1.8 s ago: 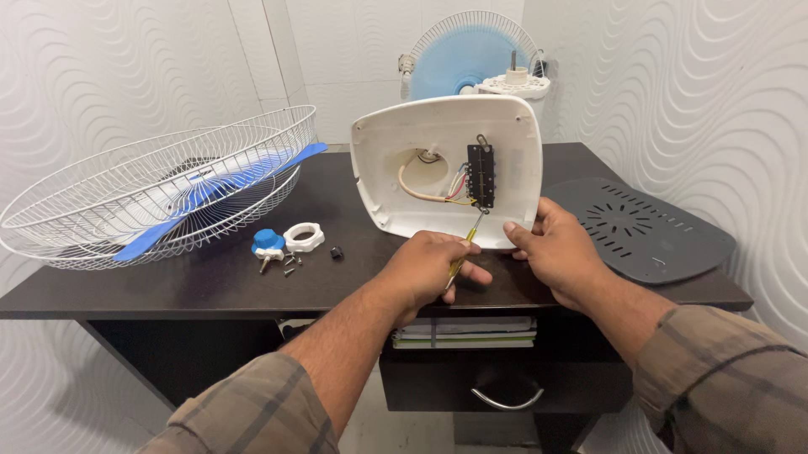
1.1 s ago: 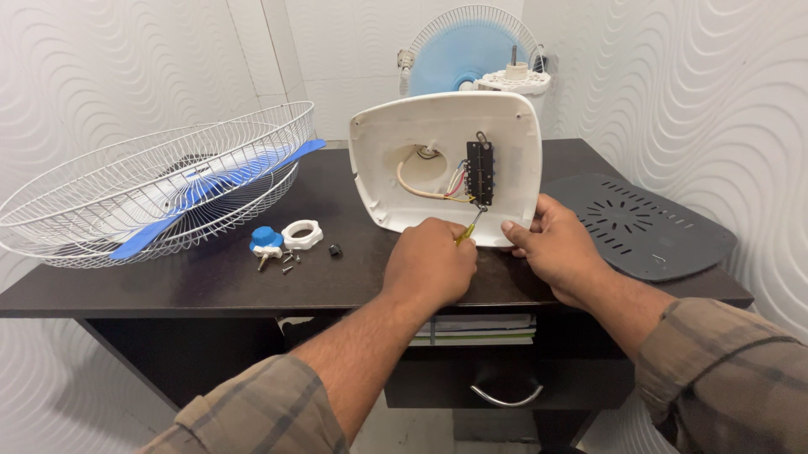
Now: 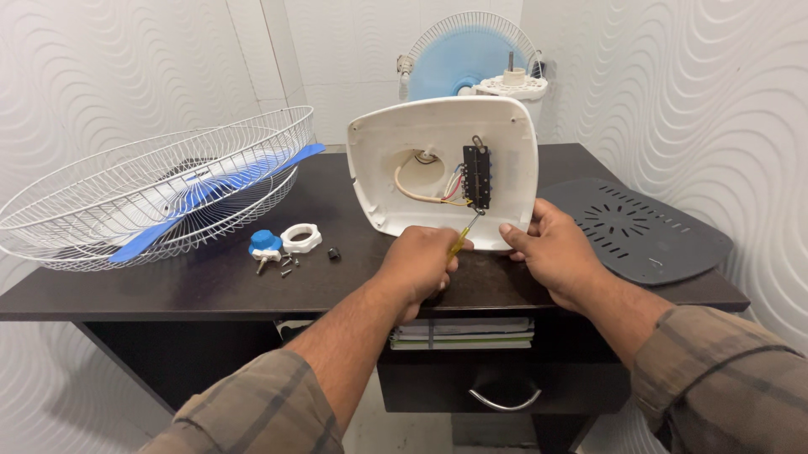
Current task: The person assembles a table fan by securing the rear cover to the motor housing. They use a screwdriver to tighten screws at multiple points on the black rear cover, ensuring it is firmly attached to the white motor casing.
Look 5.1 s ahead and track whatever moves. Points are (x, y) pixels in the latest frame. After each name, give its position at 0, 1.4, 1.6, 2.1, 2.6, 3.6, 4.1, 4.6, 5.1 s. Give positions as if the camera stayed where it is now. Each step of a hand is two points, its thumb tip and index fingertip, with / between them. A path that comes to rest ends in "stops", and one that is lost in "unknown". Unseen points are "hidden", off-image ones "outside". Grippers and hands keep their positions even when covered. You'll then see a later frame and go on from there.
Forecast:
yellow-handled screwdriver: (461, 238) (454, 236) (456, 234) (453, 237) (431, 235) (246, 261) (238, 268) (237, 265) (219, 267)
left hand: (454, 238)/(471, 250) (461, 242)/(446, 240) (461, 244)/(447, 243) (456, 245)/(441, 248) (423, 236)/(417, 257) (255, 274)/(246, 249) (233, 284)/(239, 257) (259, 279)/(231, 251) (370, 260)/(359, 225)
right hand: (501, 227)/(500, 213) (499, 231)/(499, 215) (501, 231)/(500, 215) (500, 229)/(500, 219) (508, 222)/(547, 211) (365, 282)/(378, 264) (362, 282)/(379, 258) (367, 276)/(385, 263) (415, 262)/(428, 262)

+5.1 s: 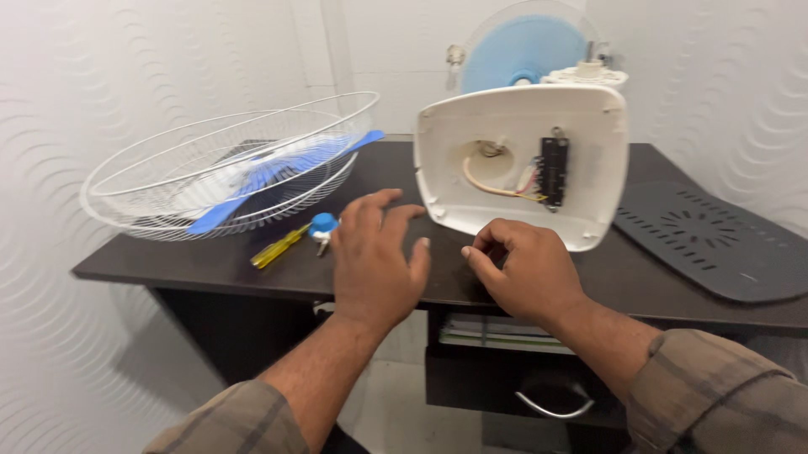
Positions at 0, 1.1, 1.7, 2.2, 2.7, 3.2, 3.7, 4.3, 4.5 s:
black vented cover: (704, 235) (704, 235) (704, 235) (704, 235) (704, 235) (704, 235) (660, 229) (629, 227) (629, 232)
white fan body: (520, 165) (503, 160) (503, 157) (505, 159) stops
left hand: (423, 247)/(415, 211) (468, 189)/(431, 176) (477, 179)/(464, 156) (470, 186)/(440, 165) (464, 215)/(436, 188) (470, 220)/(454, 216) (469, 224)/(459, 229) stops
right hand: (468, 253)/(481, 254) (554, 225)/(547, 199) (550, 227)/(540, 198) (550, 225)/(543, 208) (544, 224)/(574, 208) (626, 199)/(684, 165) (609, 243)/(647, 227) (662, 241)/(716, 226) (723, 250)/(733, 226)

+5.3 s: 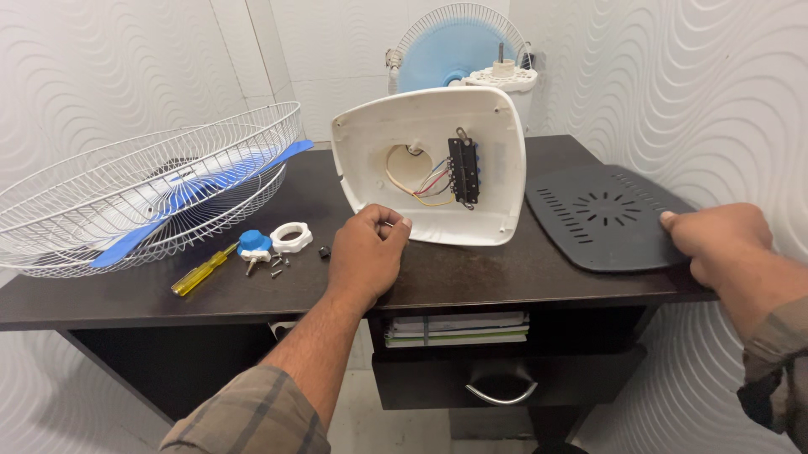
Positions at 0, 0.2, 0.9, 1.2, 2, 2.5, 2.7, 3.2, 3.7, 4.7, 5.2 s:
black vented cover: (603, 214) (611, 204) (571, 142) (510, 197) (433, 169) (442, 175) (461, 176) (481, 174) (473, 173) stops
white fan body: (431, 164) (431, 164) (431, 164) (431, 164) (431, 164) (443, 91) (461, 93) (477, 91) (473, 89) (476, 95) (473, 95)
left hand: (407, 224)/(400, 232) (406, 223)/(398, 229) (351, 189)/(393, 211) (417, 229)/(417, 209) (378, 207)/(351, 185) (399, 213)/(360, 182) (425, 232)/(342, 177) (436, 245)/(360, 179) (427, 237)/(357, 173) (415, 229)/(366, 173) (383, 196)/(387, 176)
right hand: (666, 216)/(697, 242) (704, 194)/(712, 218) (674, 112)/(659, 103) (572, 127)/(579, 107) (509, 210)/(540, 199) (511, 217)/(546, 183) (525, 213)/(562, 179) (548, 208)/(594, 169) (540, 204)/(593, 153) (539, 204)/(567, 184) (539, 204)/(563, 182)

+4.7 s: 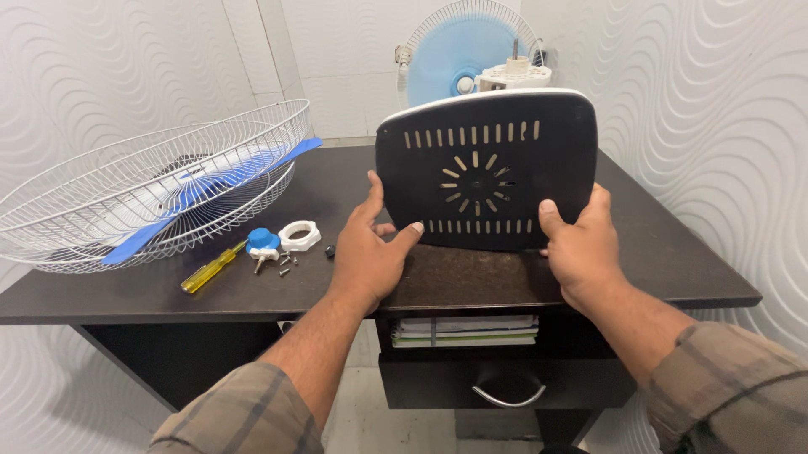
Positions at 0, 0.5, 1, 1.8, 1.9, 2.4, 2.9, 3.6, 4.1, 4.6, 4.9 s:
black vented cover: (481, 175) (479, 179) (479, 184) (479, 183) (477, 184) (474, 183) (470, 189) (471, 184) stops
left hand: (419, 229)/(370, 172) (386, 196)/(391, 175) (392, 200)/(391, 198) (407, 221)/(391, 197) (410, 231)/(392, 207) (409, 226)/(390, 198) (359, 143)/(383, 149) (392, 203)/(395, 192) (395, 201)/(393, 187) (391, 207)/(389, 189) (393, 211)/(388, 194)
right hand: (546, 205)/(574, 186) (546, 205)/(570, 183) (568, 180)/(549, 178) (564, 185)/(547, 182) (548, 193)/(544, 185) (537, 199)/(536, 184) (565, 119)/(533, 130) (538, 203)/(539, 183) (538, 200)/(548, 191) (537, 201)/(542, 190) (539, 204)/(538, 190)

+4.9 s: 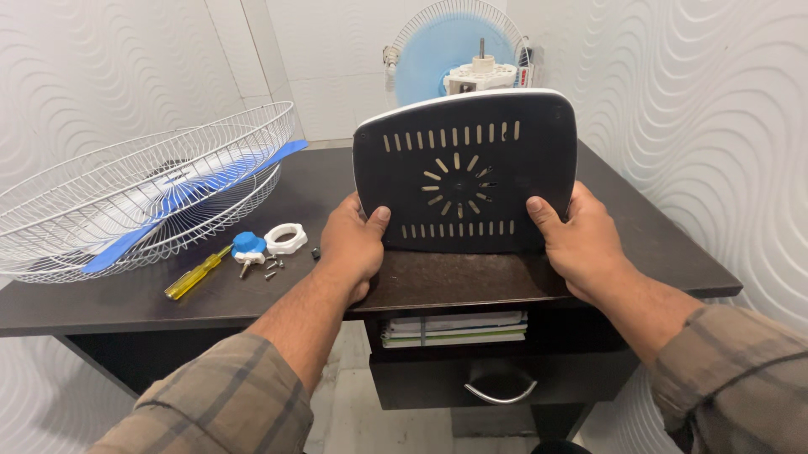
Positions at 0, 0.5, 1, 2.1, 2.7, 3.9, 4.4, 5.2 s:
yellow-handled screwdriver: (199, 271) (199, 271) (199, 271) (199, 271) (199, 271) (206, 266) (274, 245) (415, 205)
left hand: (387, 210)/(382, 193) (360, 186)/(386, 191) (362, 194)/(375, 203) (302, 273)/(296, 269) (316, 267)/(314, 272) (215, 289)/(204, 263) (298, 255)/(291, 250) (426, 212)/(432, 231)
right hand: (529, 200)/(529, 186) (530, 192)/(528, 188) (556, 186)/(611, 148) (358, 281)/(365, 275) (350, 273)/(340, 245) (367, 257)/(371, 257) (399, 260)/(396, 259) (523, 211)/(525, 212)

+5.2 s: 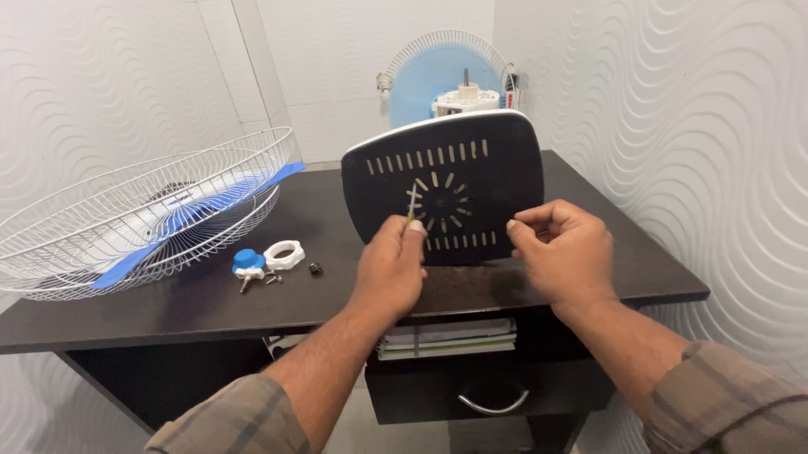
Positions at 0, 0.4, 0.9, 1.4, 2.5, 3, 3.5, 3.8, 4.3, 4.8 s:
yellow-handled screwdriver: (410, 218) (429, 240) (326, 237) (336, 219) (344, 231) (436, 239) (407, 223) (415, 163) (428, 182) (427, 184)
black vented cover: (442, 193) (442, 193) (440, 196) (434, 187) (424, 187) stops
white fan body: (439, 119) (439, 119) (439, 122) (434, 117) (421, 115) stops
small metal screw: hidden (525, 246) hidden hidden hidden (496, 243) hidden hidden hidden (496, 143)
left hand: (420, 226)/(427, 244) (433, 253)/(438, 267) (379, 238)/(345, 243) (374, 226)/(354, 225) (377, 234)/(356, 233) (449, 246)/(452, 259) (429, 226)/(427, 227) (426, 172)/(431, 145) (434, 191)/(437, 188) (433, 192)/(436, 188)
right hand: (513, 223)/(515, 224) (522, 251)/(532, 249) (576, 221)/(572, 221) (530, 214)/(527, 225) (520, 220)/(525, 230) (502, 243)/(499, 248) (488, 210)/(489, 210) (489, 164)/(491, 158) (486, 154)/(485, 143) (495, 149)/(498, 145)

